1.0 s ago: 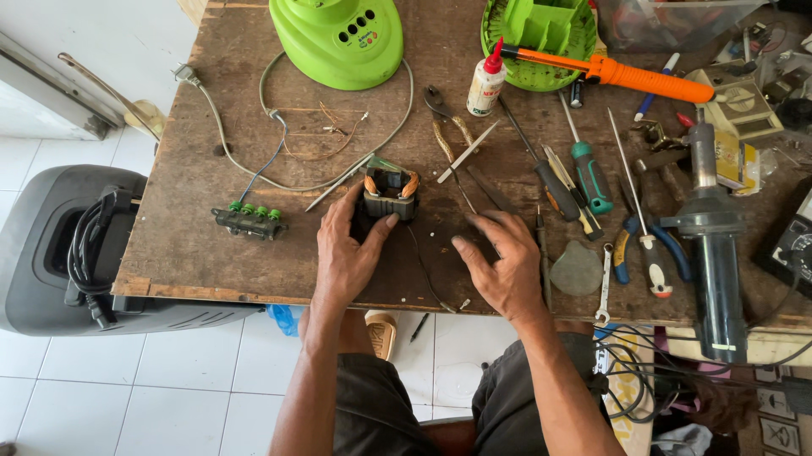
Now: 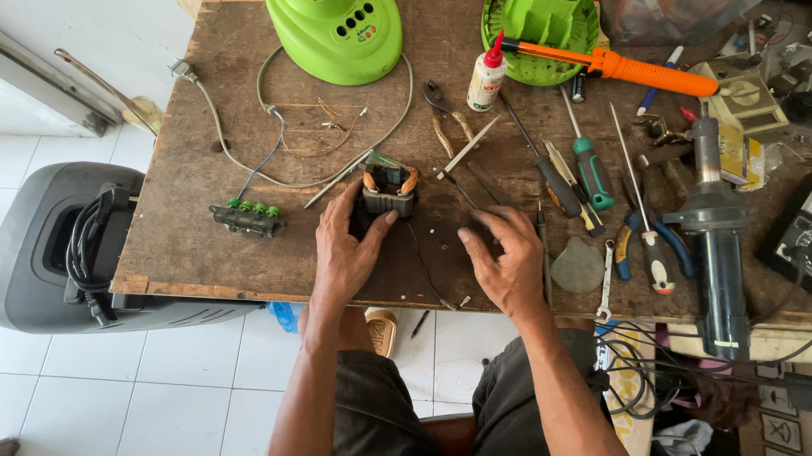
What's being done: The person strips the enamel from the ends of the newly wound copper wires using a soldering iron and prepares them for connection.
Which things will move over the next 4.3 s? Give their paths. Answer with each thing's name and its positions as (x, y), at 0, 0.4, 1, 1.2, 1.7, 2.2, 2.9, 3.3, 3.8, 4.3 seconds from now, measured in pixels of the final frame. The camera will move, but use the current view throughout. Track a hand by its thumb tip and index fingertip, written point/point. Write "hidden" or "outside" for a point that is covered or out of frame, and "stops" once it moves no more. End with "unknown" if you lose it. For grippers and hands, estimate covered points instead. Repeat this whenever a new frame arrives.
motor stator with copper windings: (390, 191) (390, 191) (390, 191) (390, 191) (390, 191) (390, 191) (389, 193) (397, 196) (416, 217) (415, 219)
left hand: (394, 216)/(363, 180) (393, 215)/(363, 179) (394, 218)/(362, 181) (394, 217)/(362, 182) (392, 217)/(361, 182) (393, 217)/(360, 182) (426, 209)/(362, 176) (425, 221)/(379, 172) (423, 254)/(413, 189) (436, 248)/(412, 187)
right hand: (462, 227)/(471, 212) (470, 223)/(480, 209) (478, 222)/(476, 216) stops

